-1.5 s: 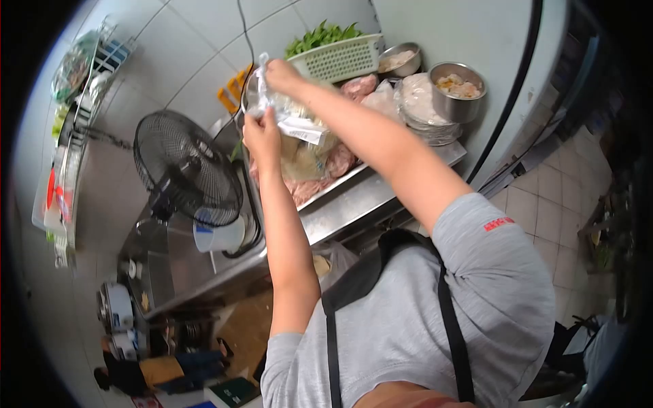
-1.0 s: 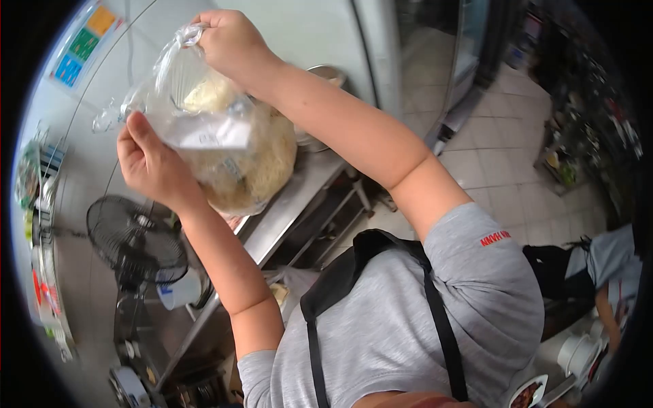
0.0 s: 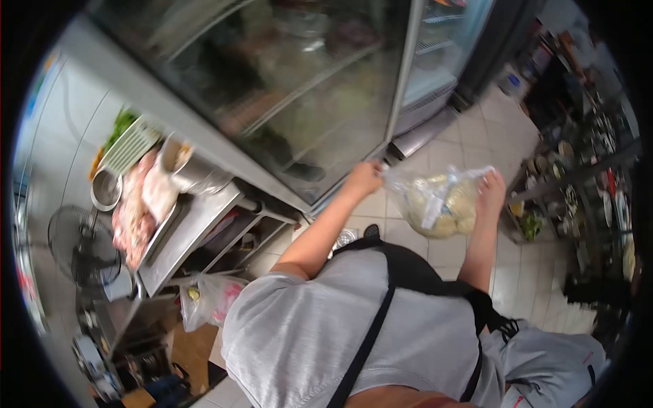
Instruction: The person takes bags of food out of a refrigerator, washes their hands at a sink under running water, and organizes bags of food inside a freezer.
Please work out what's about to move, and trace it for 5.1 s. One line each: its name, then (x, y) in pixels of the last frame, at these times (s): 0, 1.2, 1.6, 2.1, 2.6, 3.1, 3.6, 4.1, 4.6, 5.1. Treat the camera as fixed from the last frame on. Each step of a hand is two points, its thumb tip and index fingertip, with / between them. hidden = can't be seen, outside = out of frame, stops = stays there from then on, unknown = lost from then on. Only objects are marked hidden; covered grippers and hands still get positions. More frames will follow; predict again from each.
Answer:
clear plastic carrier bag: (439, 202) (440, 184) (482, 232) (498, 234) (465, 191) (436, 139) (394, 170) (387, 168) (386, 154) (383, 173)
glass refrigerator door: (276, 82) (307, 71) (348, 165) (379, 299) (277, 309) stops
packet of yellow noodles: hidden hidden hidden hidden hidden (380, 192) (365, 133) outside (324, 13) (324, 13)
packet of yellow noodles: hidden hidden hidden hidden hidden hidden hidden hidden (364, 198) (362, 167)
left hand: (380, 180)/(379, 172) (434, 190)/(436, 195) (471, 251)/(473, 251) (489, 256)/(490, 250) (478, 206)/(466, 189) (410, 159)/(403, 145) (346, 191)/(360, 178) (332, 179)/(351, 170) (337, 182)/(352, 161) (336, 181)/(325, 179)
right hand: (488, 171)/(487, 168) (432, 74)/(430, 62) (497, 173)/(483, 139) (493, 271)/(488, 266) (442, 211)/(438, 222) (396, 181)/(381, 187) (385, 129)/(361, 116) outside (351, 215)/(346, 219) (375, 157)/(351, 153)

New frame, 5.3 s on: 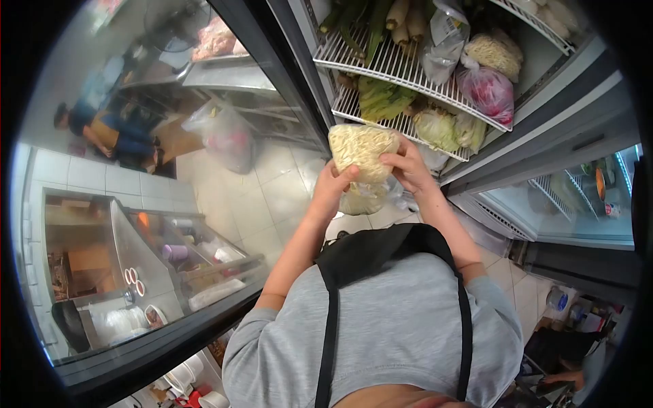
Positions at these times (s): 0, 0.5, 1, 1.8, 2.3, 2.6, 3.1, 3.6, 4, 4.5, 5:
clear plastic carrier bag: (362, 196) (349, 186) (334, 177) (335, 169) (321, 175) (321, 193) (327, 203) (342, 196) (344, 171) (333, 151) (349, 160)
packet of yellow noodles: (362, 151) (341, 114) hidden hidden hidden hidden hidden hidden hidden outside outside
packet of yellow noodles: hidden hidden hidden hidden (312, 157) (324, 184) (341, 138) (313, 135) hidden hidden hidden
left hand: (354, 167)/(356, 159) (323, 153)/(323, 139) (295, 159)/(305, 152) (287, 158)/(307, 151) (261, 168)/(305, 146) (259, 185)/(302, 156) (291, 179)/(295, 168) (312, 156)/(315, 143) (303, 141)/(319, 136) (290, 134)/(306, 131) (291, 133)/(322, 132)
right hand: (382, 158)/(378, 131) (341, 134)/(361, 90) unknown

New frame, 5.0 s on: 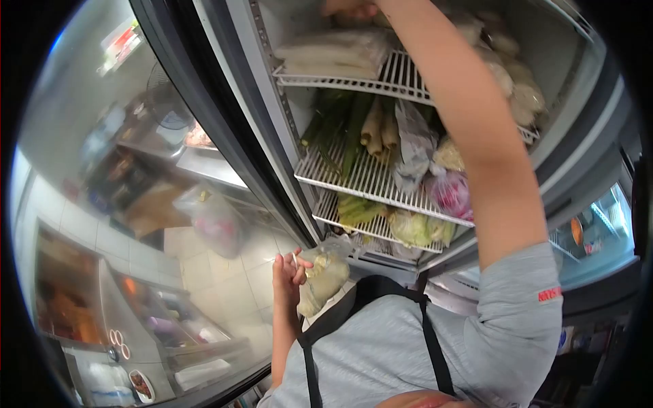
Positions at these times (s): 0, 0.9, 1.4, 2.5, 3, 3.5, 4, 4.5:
clear plastic carrier bag: (324, 275) (339, 326) (344, 308) (350, 277) (324, 277) (315, 261) (330, 279) (324, 308)
packet of yellow noodles: hidden hidden (326, 273) (335, 210) outside (343, 9) hidden hidden
left hand: (273, 254)/(301, 248) (257, 305)/(298, 277) (276, 275)/(306, 254) (308, 249)/(320, 236) (290, 246)/(311, 240) (288, 240)/(306, 235) (300, 242)/(314, 246) (262, 269)/(310, 258)
right hand: (339, 13)/(347, 14) (304, 280)/(298, 281) (327, 268)/(323, 265) (349, 224)/(337, 184) outside outside (340, 70)/(336, 57) (311, 301)/(310, 284)

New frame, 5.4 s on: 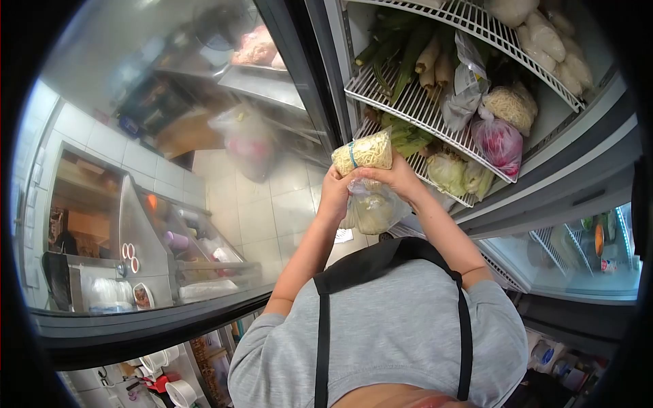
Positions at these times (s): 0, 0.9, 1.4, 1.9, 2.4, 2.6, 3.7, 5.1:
clear plastic carrier bag: (374, 207) (353, 196) (339, 178) (347, 192) (347, 230) (347, 233) (351, 217) (355, 201)
packet of yellow noodles: (362, 154) outside outside outside outside stops
packet of yellow noodles: hidden hidden hidden hidden hidden hidden (367, 165) outside
left hand: (362, 167)/(360, 158) (326, 152)/(345, 155) (305, 155)/(326, 158) (326, 150)/(334, 165) (326, 169)/(356, 158) (320, 170)/(349, 158) (336, 168)/(331, 154) (321, 155)/(346, 155)
right hand: (362, 173)/(368, 146) outside outside outside (343, 218)/(338, 215) (344, 226)/(340, 222) (386, 179)/(387, 159) outside

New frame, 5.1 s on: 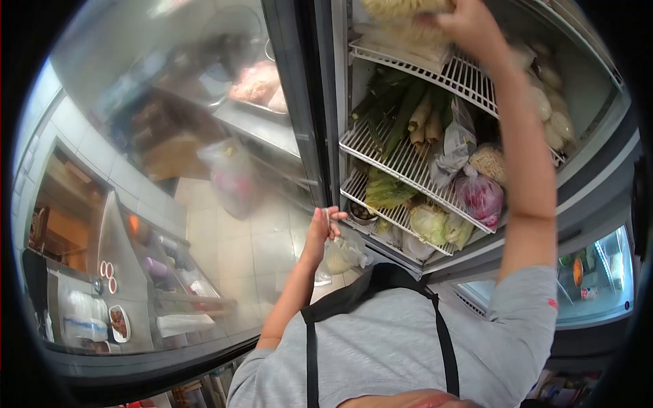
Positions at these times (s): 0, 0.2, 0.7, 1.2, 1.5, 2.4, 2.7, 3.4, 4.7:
clear plastic carrier bag: (344, 253) (338, 249) (334, 242) (336, 253) (330, 261) (327, 266) (347, 267) (342, 265) (348, 248)
packet of yellow noodles: (406, 14) outside outside hidden hidden hidden outside stops
packet of yellow noodles: hidden hidden hidden hidden hidden (330, 261) (354, 231) outside hidden
packet of yellow noodles: hidden hidden hidden hidden hidden hidden hidden (341, 259) (380, 205)
left hand: (315, 208)/(337, 208) (318, 209)/(334, 213) (318, 211)/(326, 215) (328, 227)/(328, 217) (310, 236)/(322, 214) (311, 247)/(312, 223) (341, 236)/(344, 233) (321, 218)/(332, 216) (341, 208)/(340, 191)
right hand: (424, 19)/outside outside outside (405, 20)/(396, 4) (340, 247)/(336, 248) (337, 250)/(342, 250) (362, 235)/(361, 218) outside (398, 209)/(390, 183)

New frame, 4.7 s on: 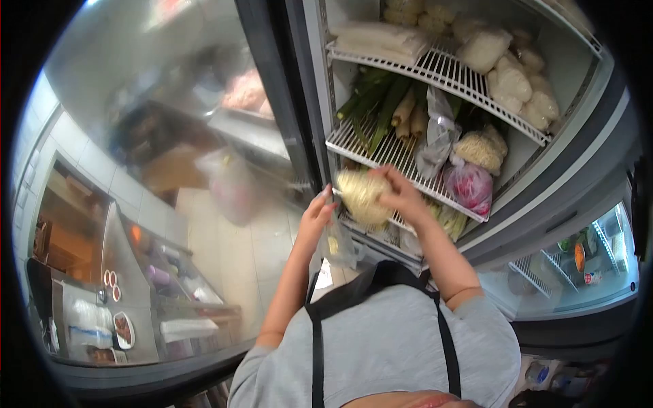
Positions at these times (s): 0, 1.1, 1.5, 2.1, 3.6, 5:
clear plastic carrier bag: (337, 243) (326, 240) (324, 224) (320, 195) (327, 250) (296, 284)
packet of yellow noodles: (363, 197) (330, 185) (427, 6) (432, 0) hidden outside
packet of yellow noodles: hidden hidden (327, 242) (320, 207) (327, 267) (336, 58)
left hand: (327, 204)/(327, 188) (313, 193)/(316, 177) (310, 198)/(302, 176) (304, 186)/(293, 170) (311, 274)/(301, 251) (281, 259)/(274, 235)
right hand: (380, 200)/(372, 176) (345, 193)/(334, 160) outside outside (338, 277)/(330, 259) (356, 83)/(350, 42)

